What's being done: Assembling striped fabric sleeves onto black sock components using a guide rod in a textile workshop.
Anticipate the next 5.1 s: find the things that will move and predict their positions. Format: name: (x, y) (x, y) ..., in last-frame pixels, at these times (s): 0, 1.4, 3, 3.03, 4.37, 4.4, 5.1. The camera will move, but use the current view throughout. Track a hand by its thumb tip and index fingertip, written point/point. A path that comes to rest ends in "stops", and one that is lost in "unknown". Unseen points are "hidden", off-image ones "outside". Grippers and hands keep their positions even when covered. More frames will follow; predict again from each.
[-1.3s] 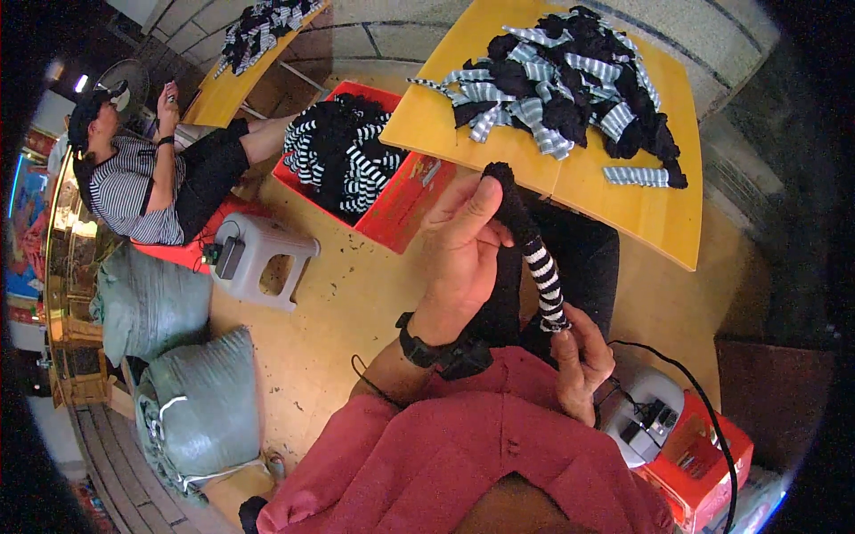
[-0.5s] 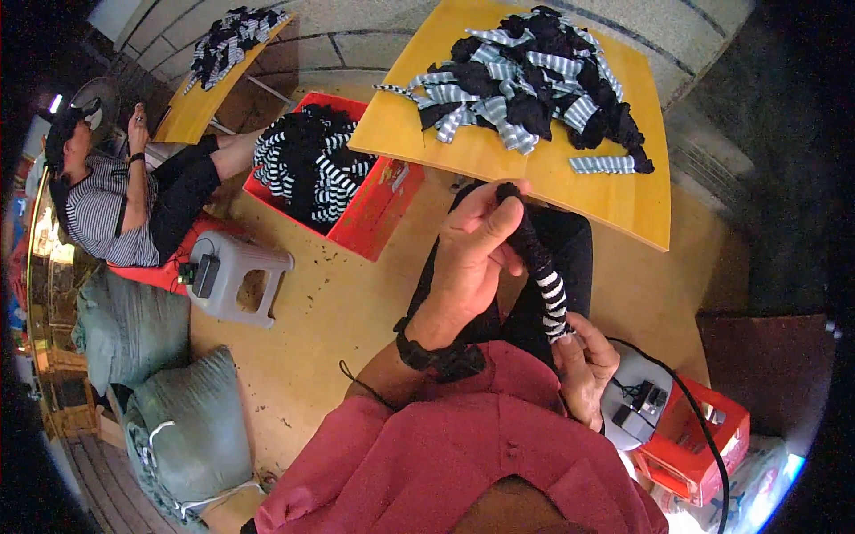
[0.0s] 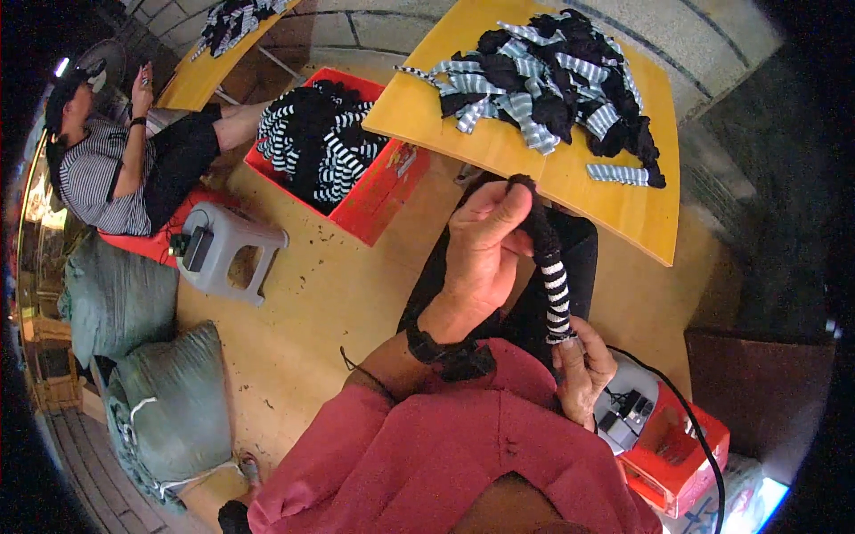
black-and-white striped fabric sleeve with black end: (549, 254) (560, 262) (511, 220) (510, 217) (552, 265) (552, 266) (544, 273)
thin black guide rod with gold band: hidden hidden (558, 317) (558, 310) (662, 202) stops
left hand: (514, 190)/(524, 184) (544, 198)/(548, 205) (496, 174)/(498, 175) (492, 174)/(494, 175) (544, 241)/(543, 228) stops
right hand: (564, 341)/(567, 320) (577, 339)/(576, 317) (579, 348)/(572, 340) (581, 348)/(574, 344) (602, 240)/(597, 253) (600, 241)/(595, 254) (592, 247)/(585, 254)

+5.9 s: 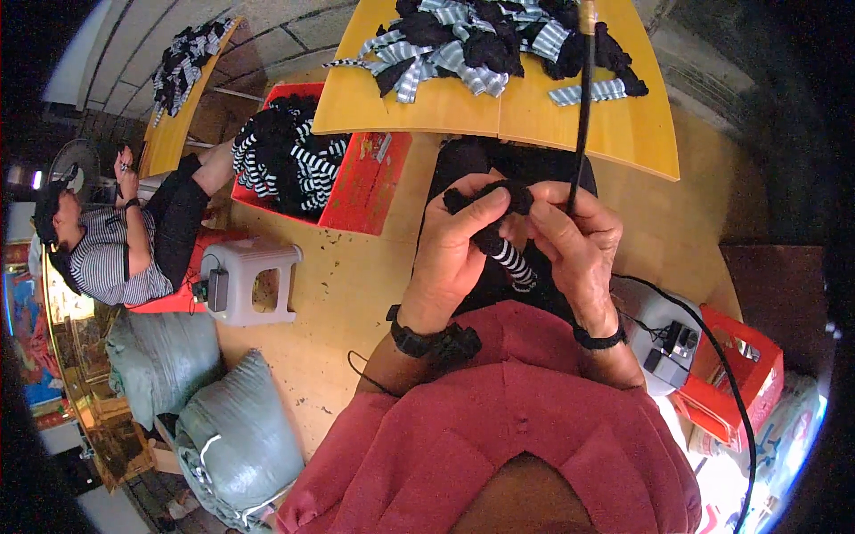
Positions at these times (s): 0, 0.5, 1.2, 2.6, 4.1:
thin black guide rod with gold band: (585, 107) (568, 101) (554, 102) (570, 128) (569, 123)
left hand: (497, 195)/(501, 183) (494, 190)/(493, 185) (490, 195)/(493, 190) (513, 231)/(508, 226) (522, 225)/(510, 205)
right hand: (545, 203)/(533, 195) (534, 206)/(528, 201) (521, 213)/(521, 215) (538, 229)/(541, 229) (538, 222)/(535, 220)

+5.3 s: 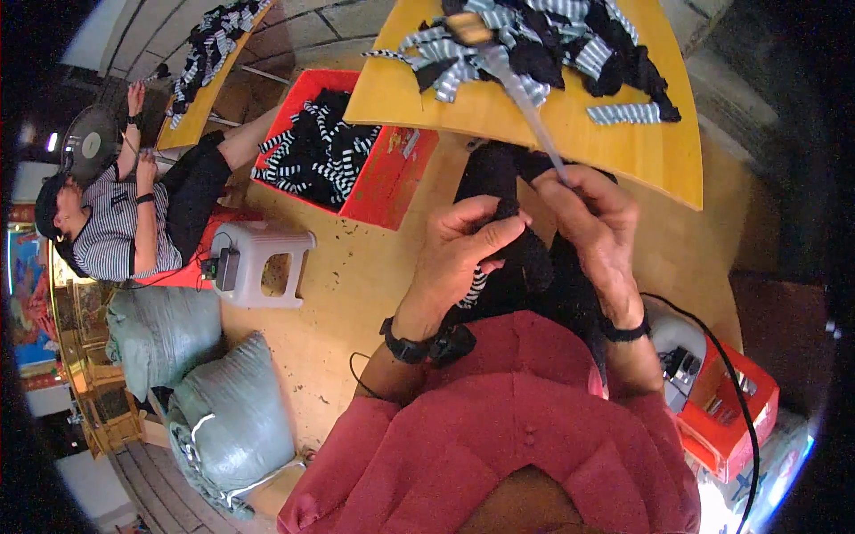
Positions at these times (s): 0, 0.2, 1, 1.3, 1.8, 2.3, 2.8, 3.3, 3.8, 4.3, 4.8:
black-and-white striped fabric sleeve with black end: (512, 250) (506, 244) (550, 231) (505, 179) (415, 194) (474, 208) (523, 224) (513, 231) (522, 245) (514, 229) (522, 252)
thin black guide rod with gold band: (521, 101) (565, 120) (632, 100) (600, 80) (517, 257) (554, 279) hidden hidden hidden hidden hidden
left hand: (517, 221)/(521, 217) (508, 207)/(516, 206) (527, 288)/(538, 281) (489, 240)/(514, 248) (384, 174)/(408, 159) (525, 234)/(537, 231) (511, 220)/(508, 174) (485, 188)/(522, 199) (516, 209)/(552, 250) (486, 198)/(481, 170) (465, 203)/(503, 214)
right hand: (547, 197)/(539, 198) (574, 212)/(561, 212) (607, 172)/(597, 179) (606, 155)/(589, 152) (561, 317)/(556, 309) (569, 312)/(578, 273) (575, 307)/(569, 272) (583, 310)/(586, 270) (585, 309)/(588, 265) (573, 305)/(571, 271) (560, 314)/(548, 302)

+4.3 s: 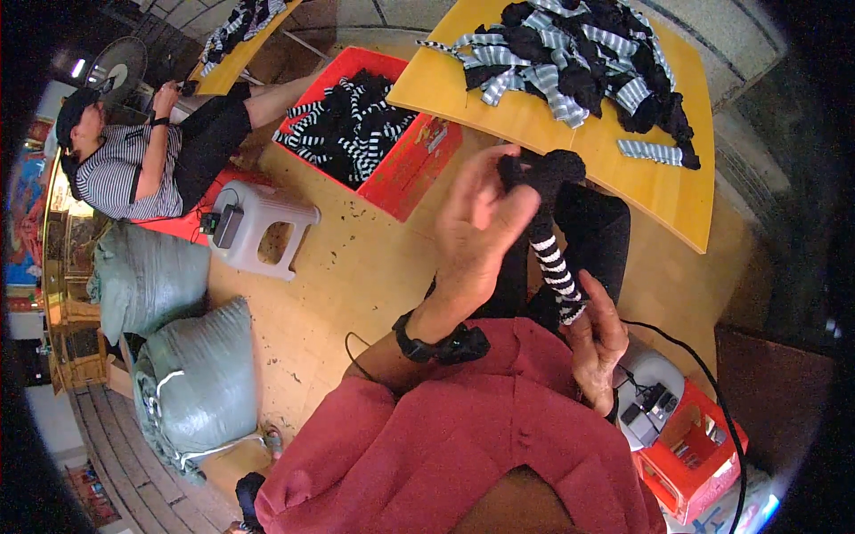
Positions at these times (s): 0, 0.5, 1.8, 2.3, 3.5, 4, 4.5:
black-and-white striped fabric sleeve with black end: (542, 230) (548, 252) (533, 233) (549, 221) (535, 240) stops
left hand: (533, 191)/(530, 166) (514, 190)/(545, 209) (512, 168)/(530, 172) (523, 189)/(501, 177) (504, 200)/(481, 187) (518, 186)/(506, 159) (498, 183)/(500, 165)
right hand: (579, 315)/(582, 282) (567, 321)/(557, 308) (565, 313)/(556, 286) (572, 309)/(570, 280) (570, 323)/(568, 294) stops

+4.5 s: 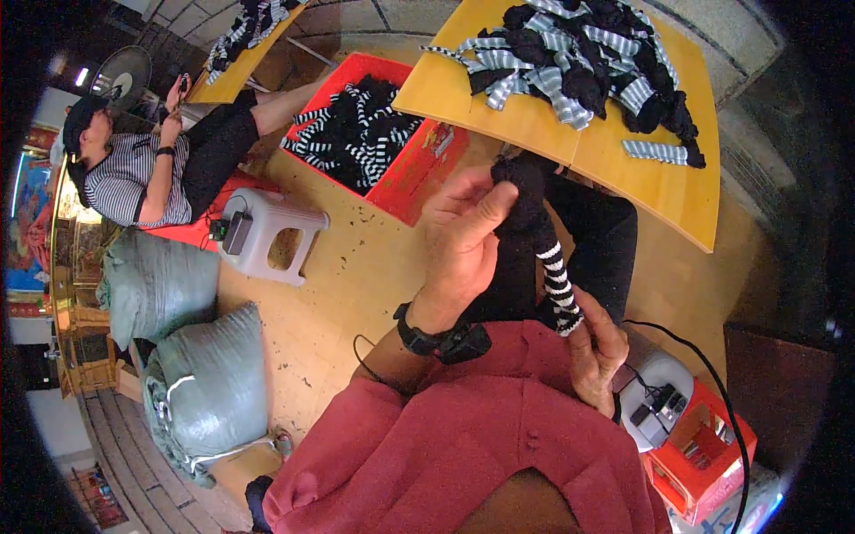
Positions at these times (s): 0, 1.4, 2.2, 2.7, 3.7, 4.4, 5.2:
black-and-white striped fabric sleeve with black end: (545, 243) (529, 209) (495, 220) (329, 136) hidden hidden hidden
thin black guide rod with gold band: hidden hidden (491, 215) (484, 199) (708, 196) (683, 157) (679, 187)
grey-and-white striped fabric sleeve with black end: (664, 154) (664, 154) (664, 154) (664, 154) (667, 157) (572, 211) (570, 256)
left hand: (501, 191)/(503, 172) (482, 169)/(506, 166) (477, 186)/(487, 189) (301, 127)/(318, 122) (632, 169)/(637, 158) (534, 206)/(536, 185) (558, 240)/(561, 237)
right hand: (578, 323)/(578, 292) (570, 304)/(568, 282) (491, 282)/(493, 271) (510, 271)/(509, 279) (690, 237)/(700, 227) (664, 195)/(668, 188) (577, 258)/(572, 253)

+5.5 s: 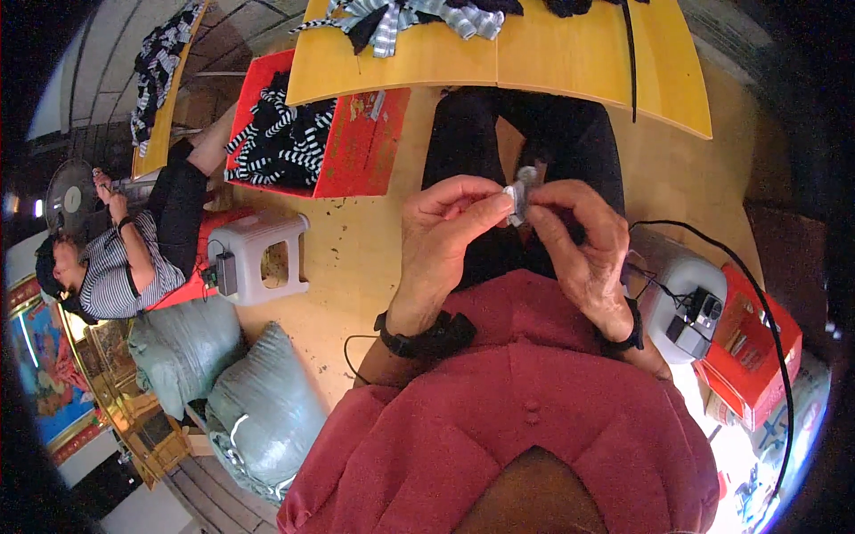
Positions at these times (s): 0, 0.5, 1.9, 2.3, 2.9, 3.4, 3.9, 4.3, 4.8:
grey-and-white striped fabric sleeve with black end: (522, 195) (532, 208) (553, 212) (552, 205) (550, 204) (548, 195) (548, 206) (534, 187) (537, 197)
left hand: (505, 202)/(507, 196) (525, 220)/(529, 211) (539, 228)/(521, 205) (537, 215)/(531, 194) (535, 215)/(533, 199) (542, 231)/(529, 203) (529, 207)/(524, 192) (540, 228)/(527, 200) (517, 210)/(518, 192)
right hand: (538, 213)/(542, 194) (544, 227)/(541, 218) (567, 226)/(564, 226) (565, 228)/(562, 227) (549, 233)/(560, 227) (562, 217)/(558, 202) (546, 228)/(543, 227) (558, 212)/(552, 206) (541, 226)/(541, 218)

